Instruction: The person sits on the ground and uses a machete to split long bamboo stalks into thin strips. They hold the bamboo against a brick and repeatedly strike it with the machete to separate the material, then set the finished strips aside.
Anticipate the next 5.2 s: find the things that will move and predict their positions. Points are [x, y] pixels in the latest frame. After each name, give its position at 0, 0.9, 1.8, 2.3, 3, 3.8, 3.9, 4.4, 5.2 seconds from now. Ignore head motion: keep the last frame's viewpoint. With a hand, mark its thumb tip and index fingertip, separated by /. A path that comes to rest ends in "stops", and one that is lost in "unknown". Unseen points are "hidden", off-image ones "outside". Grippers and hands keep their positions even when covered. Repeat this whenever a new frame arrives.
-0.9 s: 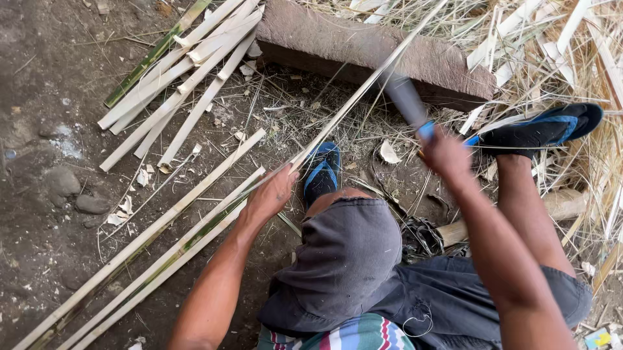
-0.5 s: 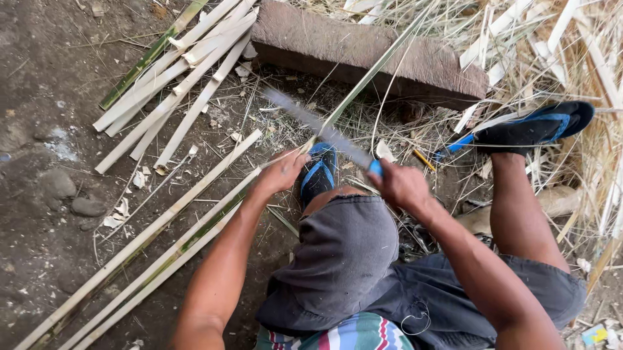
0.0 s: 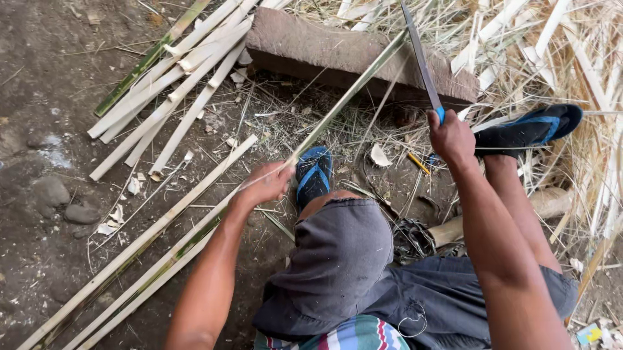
machete with blue handle: [424, 70] [403, 69] [425, 71] [338, 122] [367, 103] [372, 102] [443, 60] [328, 135] [353, 114]
left hand: [292, 166]/[291, 172] [296, 163]/[297, 147] [282, 170]/[283, 170] [288, 164]/[286, 163] [278, 170]/[276, 181] [284, 168]/[281, 167] [283, 168]/[280, 166] [292, 164]/[291, 153] [291, 167]/[294, 153]
right hand: [429, 113]/[440, 127] [423, 112]/[439, 126] [438, 116]/[456, 120] [376, 165]/[393, 169] [406, 151]/[416, 142] [411, 144]/[424, 145] [436, 114]/[448, 125] [372, 166]/[387, 167] [384, 159]/[397, 164]

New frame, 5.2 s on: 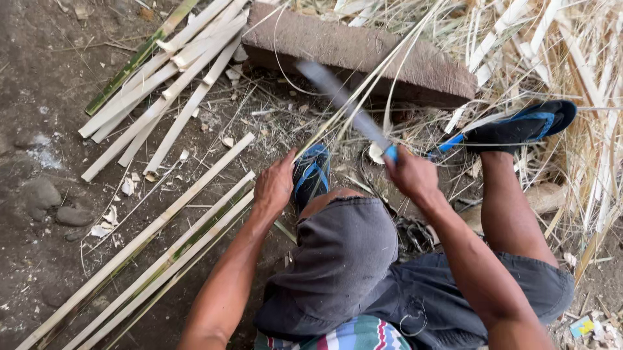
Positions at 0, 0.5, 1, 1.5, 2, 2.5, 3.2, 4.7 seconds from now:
machete with blue handle: [352, 113] [370, 101] [415, 69] [396, 81] [365, 103] [423, 63] [488, 58] [336, 140]
long bamboo strip: [311, 142] [305, 148] [301, 144] [325, 123] [309, 143] [312, 136] [306, 135] [316, 137]
left hand: [290, 165]/[293, 151] [286, 169]/[284, 147] [276, 170]/[275, 168] [323, 135]/[321, 135] [290, 169]/[287, 157] [299, 159]/[293, 143] [293, 170]/[287, 145] [305, 153]/[302, 157]
right hand: [383, 158]/[396, 163] [400, 143]/[416, 149] [424, 113]/[439, 122] [404, 132]/[415, 140] [401, 152]/[416, 157] [436, 115]/[450, 123] [480, 116]/[488, 130] [373, 173]/[394, 176]

